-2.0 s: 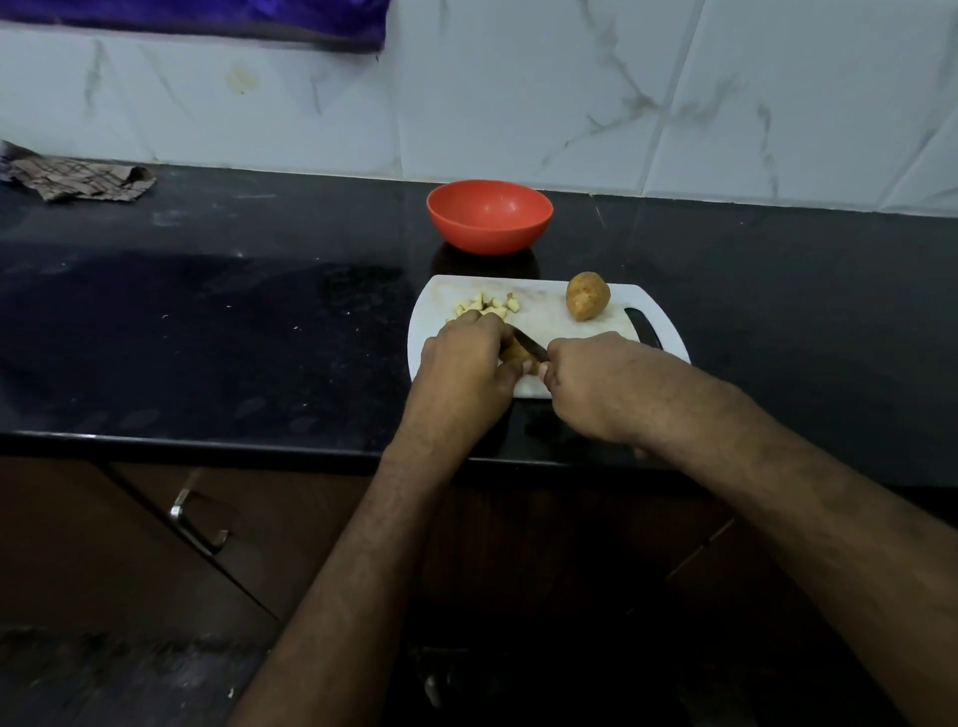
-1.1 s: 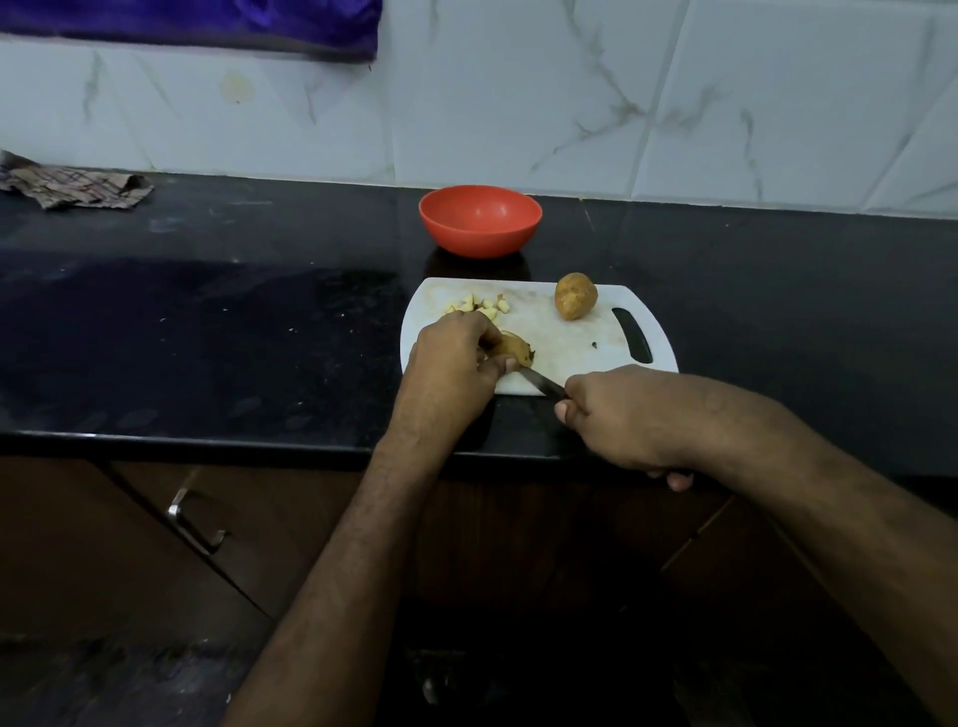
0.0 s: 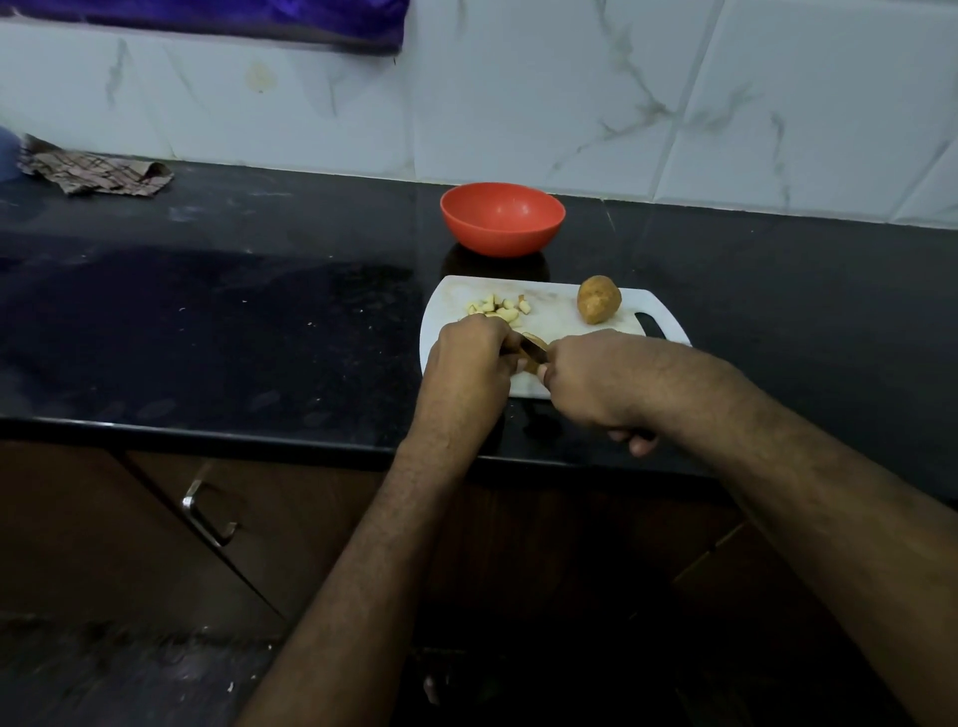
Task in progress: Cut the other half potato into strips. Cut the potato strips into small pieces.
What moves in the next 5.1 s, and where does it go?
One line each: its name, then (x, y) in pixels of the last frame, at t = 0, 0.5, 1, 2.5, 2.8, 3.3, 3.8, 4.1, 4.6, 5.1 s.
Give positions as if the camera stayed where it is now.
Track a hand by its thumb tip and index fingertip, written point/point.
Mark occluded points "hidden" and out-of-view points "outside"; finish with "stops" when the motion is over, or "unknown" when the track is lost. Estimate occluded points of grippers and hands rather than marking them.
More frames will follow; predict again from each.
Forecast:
small black-handled knife: (534, 351) (542, 366) (573, 378) (555, 310) (541, 325) (557, 349) (543, 355) (533, 365) (531, 359) (526, 368)
left hand: (517, 356)/(520, 353) (517, 353)/(517, 347) (513, 350)/(518, 333) (523, 352)/(514, 326) (527, 356)/(510, 348) (487, 351)/(488, 334) (511, 369)/(505, 363) (504, 364)/(495, 344) (501, 366)/(489, 347) (496, 366)/(502, 360)
right hand: (556, 384)/(570, 393) (545, 385)/(565, 399) (577, 386)/(601, 412) (556, 350)/(560, 327) (527, 348)/(547, 355) (557, 361)/(566, 385) (542, 368)/(555, 387) (542, 368)/(554, 401) (543, 366)/(543, 388) (539, 371)/(541, 391)

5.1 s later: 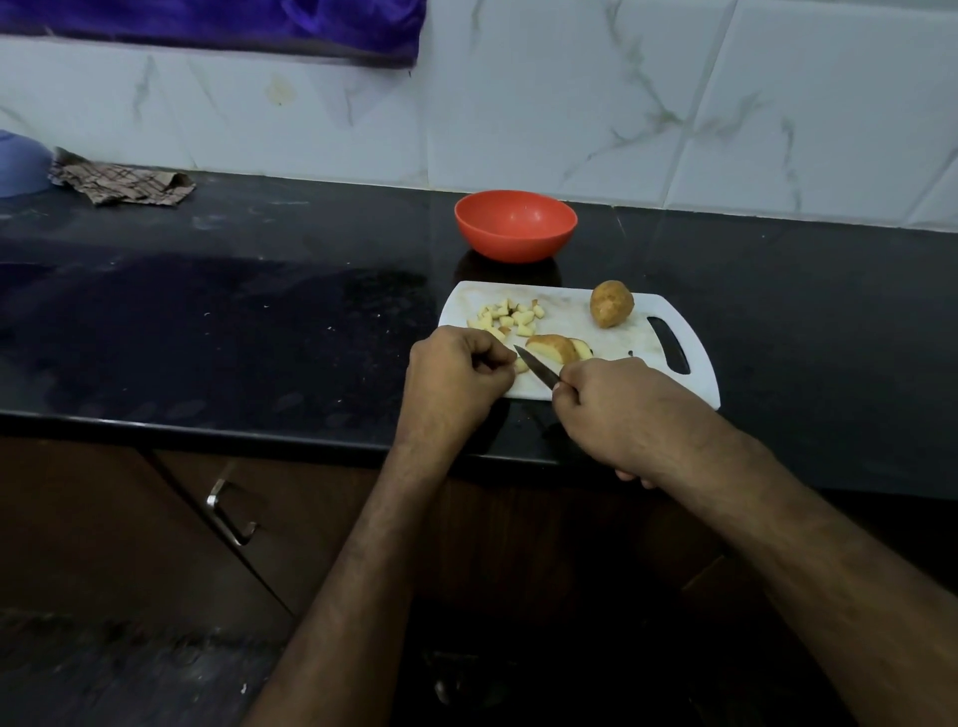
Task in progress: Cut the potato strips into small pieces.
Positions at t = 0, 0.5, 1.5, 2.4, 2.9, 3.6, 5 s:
small black-handled knife: (542, 370) (538, 365) (539, 381) (527, 368) (522, 375) (528, 323) (583, 294)
left hand: (512, 369)/(517, 363) (508, 369)/(517, 363) (510, 365)/(515, 363) (504, 366)/(513, 356) (499, 368)/(510, 363) (510, 364)/(506, 341) (553, 352)/(543, 342)
right hand: (555, 373)/(556, 393) (557, 375)/(566, 389) (550, 392)/(562, 406) (536, 376)/(553, 400) (532, 387)/(546, 403) (523, 367)/(528, 352) (590, 342)/(579, 323)

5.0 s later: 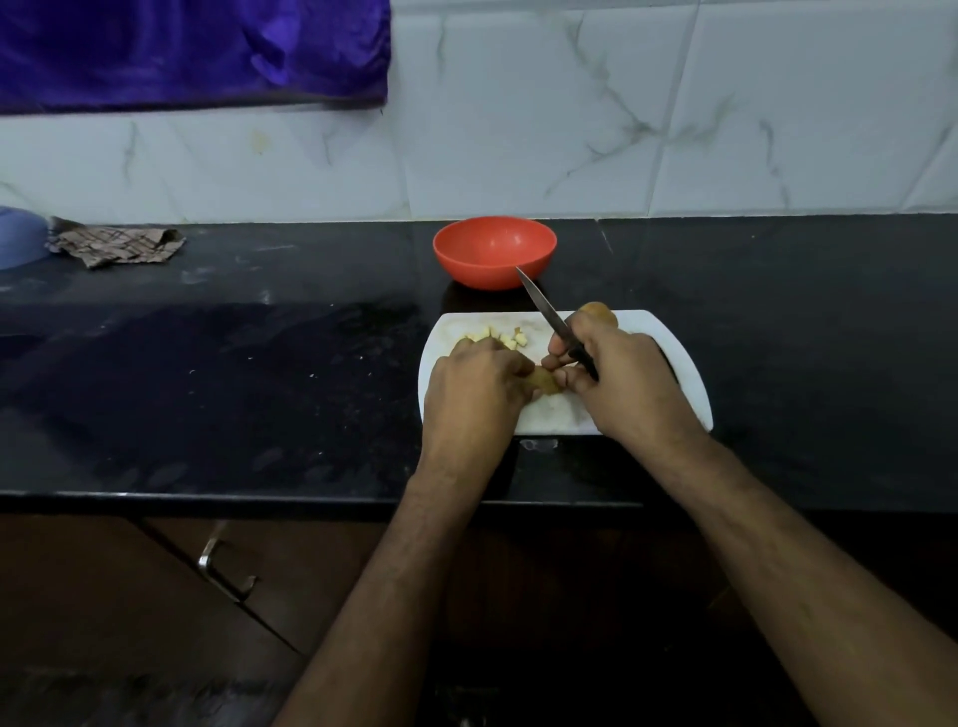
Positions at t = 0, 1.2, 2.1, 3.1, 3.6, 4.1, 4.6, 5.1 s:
small black-handled knife: (558, 324) (543, 393) (524, 403) (545, 410) (519, 400) (515, 398) (514, 397) (534, 434)
left hand: (535, 384)/(525, 374) (498, 390)/(494, 372) (491, 388)/(496, 374) (495, 395)/(503, 374) (506, 395)/(501, 381) (502, 397)/(501, 383) (500, 395)/(501, 382) (502, 391)/(500, 371)
right hand: (571, 371)/(556, 355) (545, 414)/(554, 426) (531, 411)/(559, 438) (551, 419)/(579, 447) (521, 410)/(542, 431) (522, 427)/(533, 428) (525, 416)/(537, 429) (547, 466)/(561, 479)

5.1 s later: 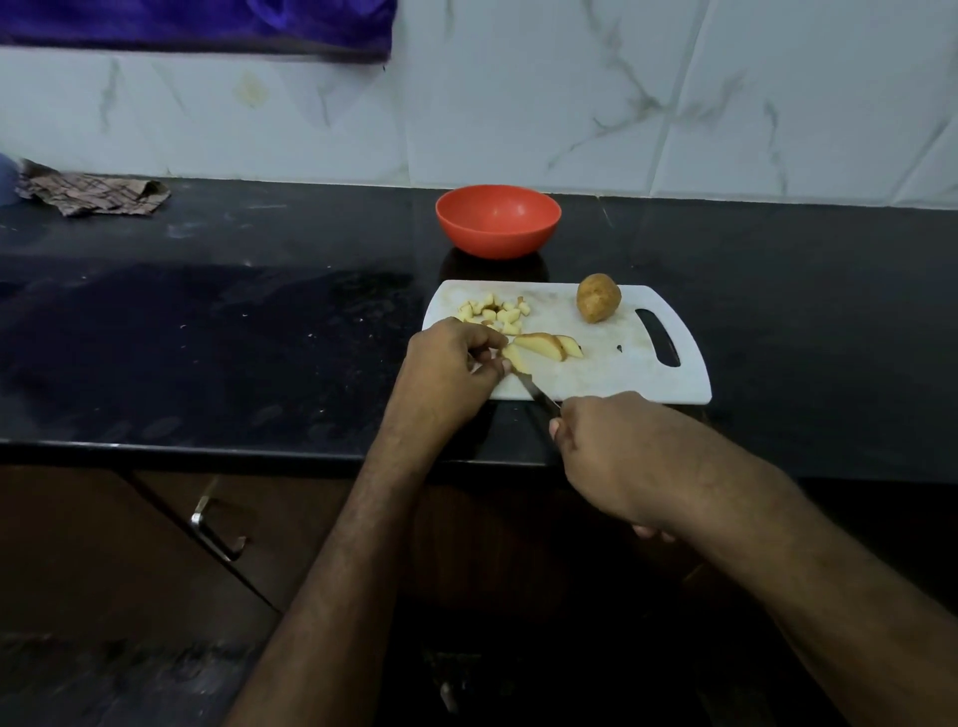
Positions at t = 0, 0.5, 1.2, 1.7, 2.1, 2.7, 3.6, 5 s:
small black-handled knife: (540, 397) (569, 388) (546, 357) (542, 376) (535, 377) (543, 367) (520, 388) (479, 303)
left hand: (506, 356)/(505, 337) (513, 353)/(507, 341) (508, 363)/(509, 351) (509, 357)/(510, 351) (507, 357)/(509, 356) (484, 353)/(488, 348) (467, 352)/(471, 355) (460, 336)/(471, 337)
right hand: (553, 428)/(565, 442) (576, 394)/(596, 426) (552, 365)/(579, 389) (549, 385)/(577, 410) (547, 394)/(558, 396) (548, 383)/(571, 410) (530, 406)/(546, 414) (520, 342)/(495, 322)

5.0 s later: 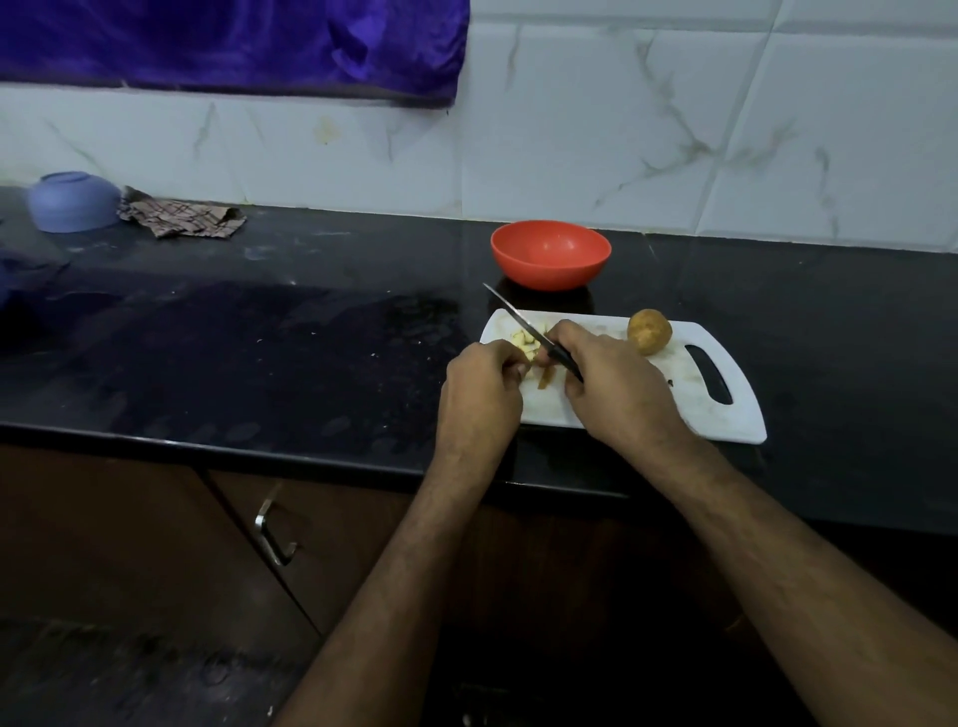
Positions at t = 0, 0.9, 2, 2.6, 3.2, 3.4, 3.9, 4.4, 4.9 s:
small black-handled knife: (536, 333) (594, 331) (579, 411) (603, 381) (617, 347) (621, 343) (622, 345) (631, 340) (650, 332)
left hand: (516, 363)/(525, 364) (562, 391)/(553, 383) (556, 391)/(553, 395) (551, 379)/(551, 361) (568, 364)/(565, 360) (577, 353)/(563, 352) (575, 363)/(564, 360) (590, 366)/(585, 347) (584, 357)/(573, 344)
right hand: (573, 371)/(551, 351) (578, 391)/(598, 364) (589, 422)/(602, 431) (609, 392)/(631, 415) (623, 364)/(643, 380) (628, 362)/(647, 378) (628, 365)/(646, 372) (638, 361)/(651, 363) (646, 358)/(656, 356)

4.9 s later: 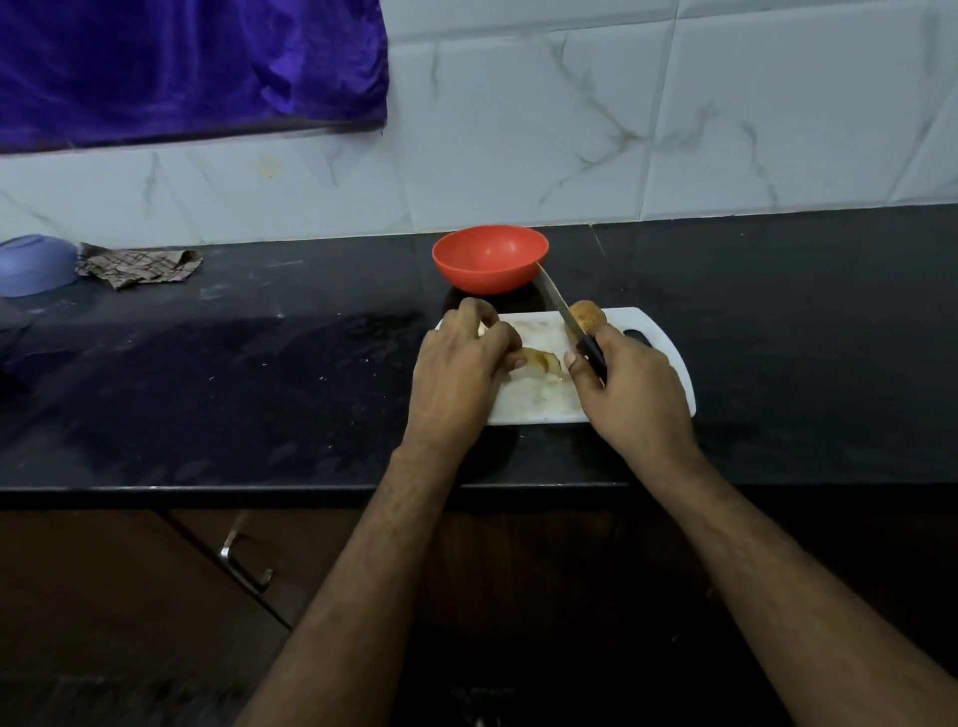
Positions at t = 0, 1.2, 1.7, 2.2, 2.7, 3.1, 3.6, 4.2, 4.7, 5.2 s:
small black-handled knife: (573, 324) (566, 357) (565, 390) (549, 397) (546, 395) (545, 394) (560, 407) (554, 382) (575, 397) (560, 398)
potato half: (534, 361) (522, 386) (526, 388) (522, 387) (524, 388) (524, 388) (523, 387) (515, 393) (520, 391) (519, 383)
left hand: (517, 355)/(506, 345) (540, 380)/(515, 366) (545, 400)/(520, 375) (544, 400)/(517, 372) (540, 400)/(516, 375) (541, 401)/(515, 372) (542, 401)/(517, 367) (534, 400)/(520, 383) (547, 400)/(552, 367) (515, 388)/(511, 381)
right hand: (572, 349)/(583, 346) (563, 369)/(576, 387) (576, 404)/(596, 422) (562, 407)/(586, 429) (558, 412)/(580, 425) (564, 421)/(577, 418) (566, 422)/(594, 443) (567, 393)/(583, 382) (578, 406)/(569, 384) (559, 408)/(565, 401)

